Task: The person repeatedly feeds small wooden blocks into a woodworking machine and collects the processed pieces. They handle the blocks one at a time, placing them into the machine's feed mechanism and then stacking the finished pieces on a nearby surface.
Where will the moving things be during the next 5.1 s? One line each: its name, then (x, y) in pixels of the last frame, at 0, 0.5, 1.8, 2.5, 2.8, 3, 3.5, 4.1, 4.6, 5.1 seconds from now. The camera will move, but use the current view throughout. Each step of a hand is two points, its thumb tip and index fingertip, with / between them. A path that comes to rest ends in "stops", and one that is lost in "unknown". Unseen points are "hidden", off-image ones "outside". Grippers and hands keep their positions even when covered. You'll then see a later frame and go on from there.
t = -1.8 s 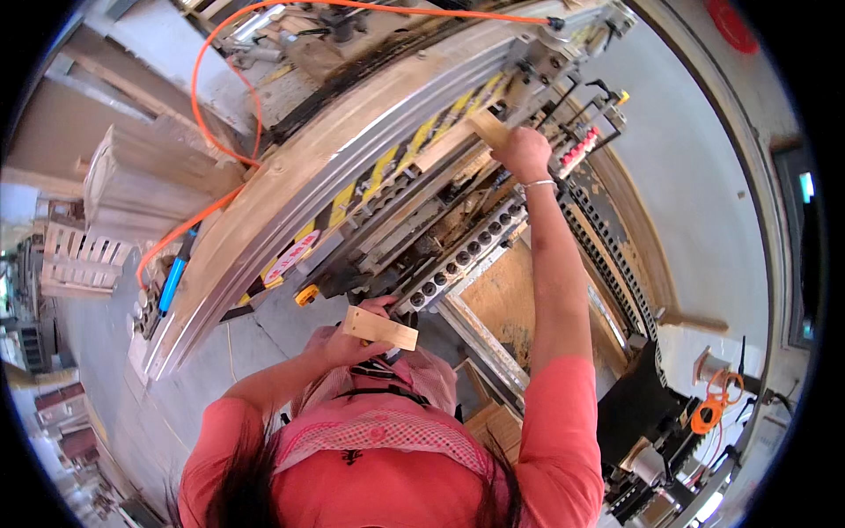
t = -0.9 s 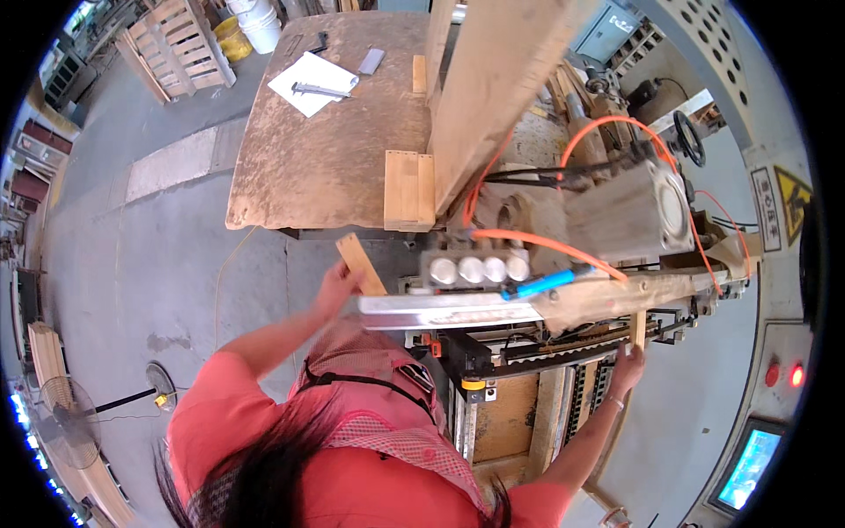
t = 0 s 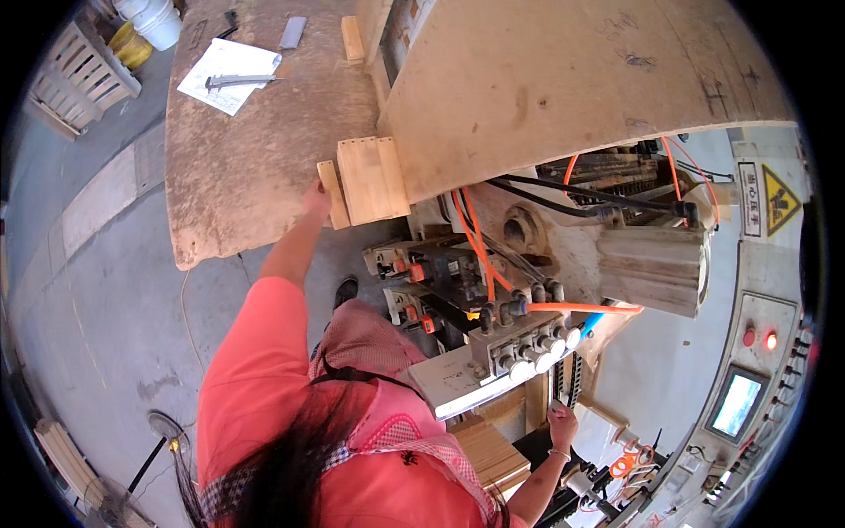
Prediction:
small wooden block: hidden hidden (608, 245) (607, 244) (608, 243) (607, 243) (625, 265) stops
left hand: (326, 189)/(323, 183) (318, 185)/(312, 175) (491, 350)/(499, 335) (490, 351)/(498, 337) (495, 351)/(503, 337) (492, 352)/(500, 338) (496, 347)/(513, 333) (496, 331)/(514, 315) (497, 327)/(515, 310) (495, 335)/(515, 318)
right hand: (551, 411)/(558, 408) (556, 392)/(563, 390) (605, 265)/(613, 266) (605, 262)/(612, 261) (606, 262)/(613, 261) (606, 261)/(613, 261) (613, 279)/(627, 279) (430, 491)/(433, 493) (409, 518)/(414, 524) (421, 516)/(428, 525)

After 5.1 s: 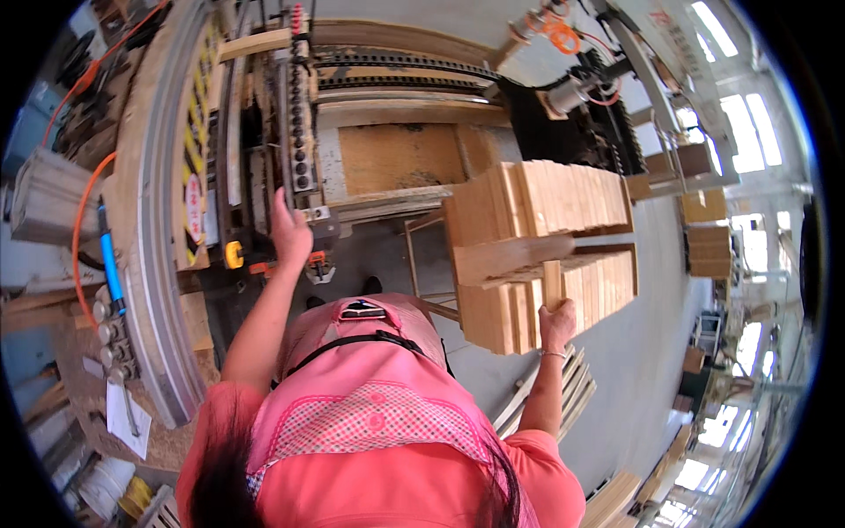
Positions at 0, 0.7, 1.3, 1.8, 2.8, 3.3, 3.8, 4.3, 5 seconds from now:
small wooden block: (255, 44) (255, 44) (262, 66) (271, 92) (287, 180) (288, 175) (288, 180) (288, 178) (276, 196)
small wooden block: (552, 286) (321, 67) (246, 54) (282, 88) (244, 58) stops
left hand: (296, 212)/(280, 188) (303, 222)/(286, 199) (306, 220)/(283, 202) (291, 128)/(269, 120) (302, 189)/(284, 179) (301, 186)/(282, 174) (299, 190)/(280, 179) (300, 188)/(284, 178) (283, 203)/(267, 196)
right hand: (544, 308)/(561, 303) (348, 75)/(345, 59) (267, 55)/(271, 46) (317, 89)/(306, 76) (263, 65)/(270, 50) (260, 66)/(265, 46) (256, 64)/(266, 50) (246, 65)/(258, 52) (246, 61)/(263, 48)

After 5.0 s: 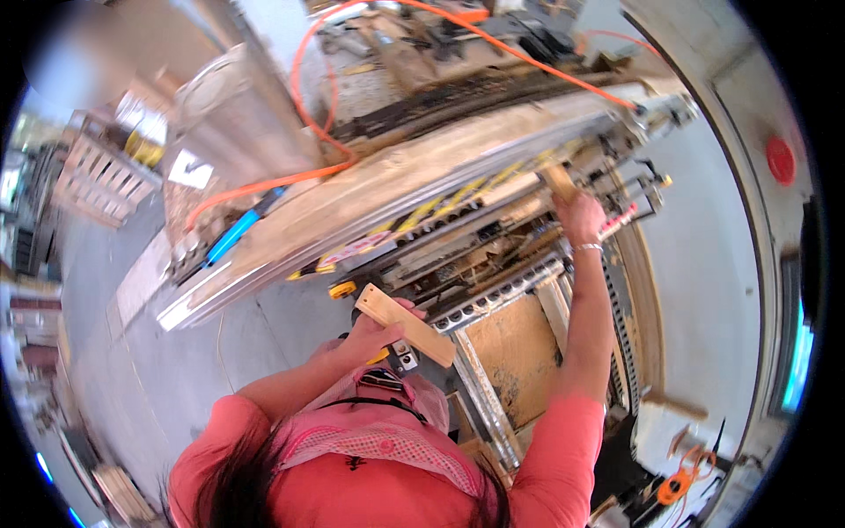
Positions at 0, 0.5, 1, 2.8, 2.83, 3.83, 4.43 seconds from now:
small wooden block: (405, 325) (309, 318) (280, 239) hidden hidden hidden hidden
left hand: (404, 328)/(411, 303) (294, 316)/(297, 305) (271, 240)/(269, 231) (401, 337)/(410, 315) (405, 336)/(414, 315) stops
right hand: (555, 195)/(575, 203) (560, 192)/(584, 196) (564, 287)/(577, 275) (573, 220)/(593, 207) (570, 217)/(589, 205) (556, 216)/(569, 213) (552, 214)/(568, 212)

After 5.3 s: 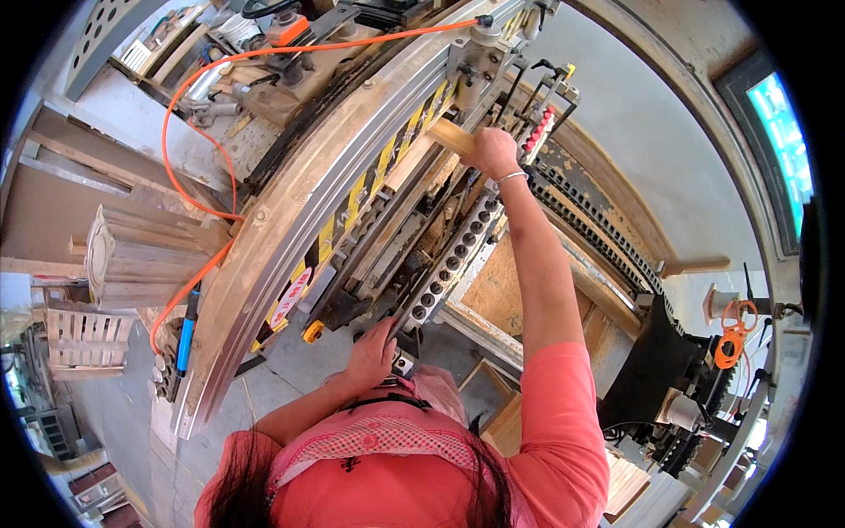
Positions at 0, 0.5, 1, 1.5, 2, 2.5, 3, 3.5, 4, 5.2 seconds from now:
small wooden block: (452, 137) (449, 136) (447, 136) (454, 137) (475, 148) (475, 148) (475, 148) (475, 148) (475, 148) (435, 261)
small wooden block: hidden hidden hidden hidden hidden hidden hidden (517, 417) (467, 279) (455, 247)
left hand: (394, 342)/(392, 318) (392, 343)/(392, 318) (389, 342)/(389, 319) (387, 332)/(385, 307) (394, 314)/(394, 287) unknown
right hand: (465, 160)/(480, 149) (463, 158)/(477, 149) (462, 158)/(473, 149) (462, 156)/(478, 140) (499, 479)/(505, 481) outside outside (502, 445)/(517, 430) (490, 278)/(464, 283) (475, 286)/(482, 259)

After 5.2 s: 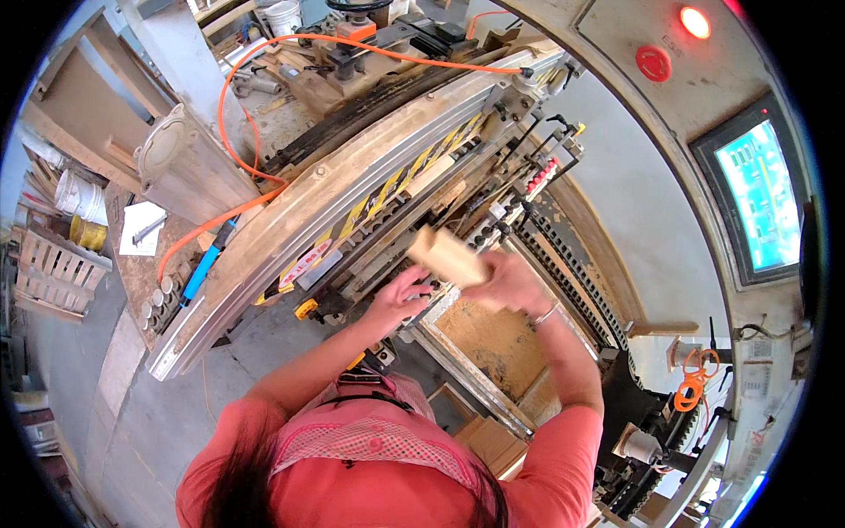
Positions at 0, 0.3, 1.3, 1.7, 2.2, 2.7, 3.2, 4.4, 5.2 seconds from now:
small wooden block: (441, 263) (416, 295) (388, 321) (387, 322) (386, 321) (388, 323) (389, 324) (376, 336) (236, 284)
small wooden block: (458, 256) (450, 249) (480, 167) (479, 164) (480, 165) (478, 162) (478, 161) (463, 167) hidden
left hand: (424, 304)/(425, 276) (420, 304)/(417, 279) (394, 331)/(387, 309) (393, 332)/(387, 310) (392, 331)/(386, 310) (394, 332)/(388, 311) (397, 336)/(393, 314) (379, 340)/(376, 320) (228, 284)/(232, 281)
right hand: (470, 293)/(479, 272) (459, 285)/(469, 271) (484, 192)/(497, 186) (476, 187)/(496, 183) (483, 189)/(493, 180) (481, 189)/(491, 181) (478, 190)/(491, 182) (482, 184)/(498, 176) (484, 315)/(492, 307)

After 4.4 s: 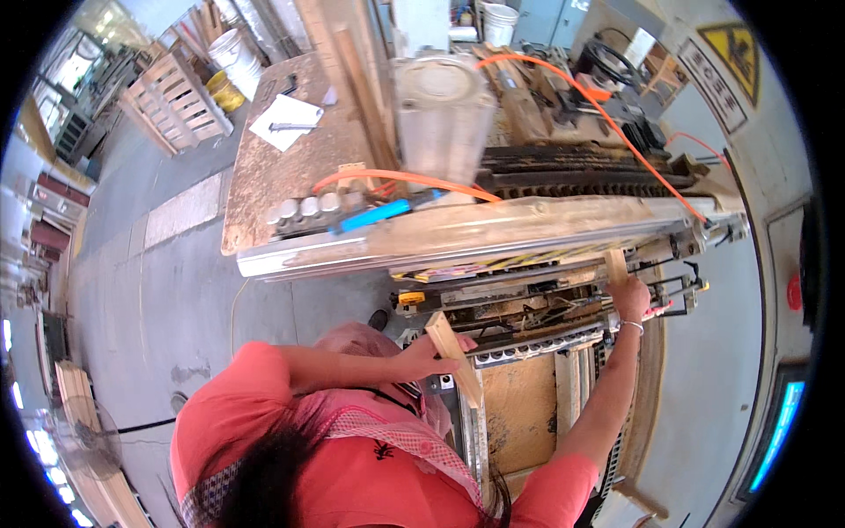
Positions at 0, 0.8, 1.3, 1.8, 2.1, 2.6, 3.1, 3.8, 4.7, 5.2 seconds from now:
small wooden block: (454, 359) (342, 226) (362, 223) (351, 216) hidden hidden hidden hidden hidden hidden
small wooden block: (617, 268) hidden hidden (609, 287) (609, 287) (627, 277) (632, 271) stops
left hand: (456, 365)/(463, 346) (335, 220)/(340, 220) (353, 216)/(355, 216) (349, 205)/(359, 209) (361, 290)/(369, 290) (448, 359)/(462, 344) stops
right hand: (609, 285)/(624, 286) (542, 396)/(553, 394) (507, 468)/(520, 469) (525, 464)/(536, 465) (585, 381)/(594, 384) (606, 291)/(625, 289) (610, 289)/(624, 289) stops

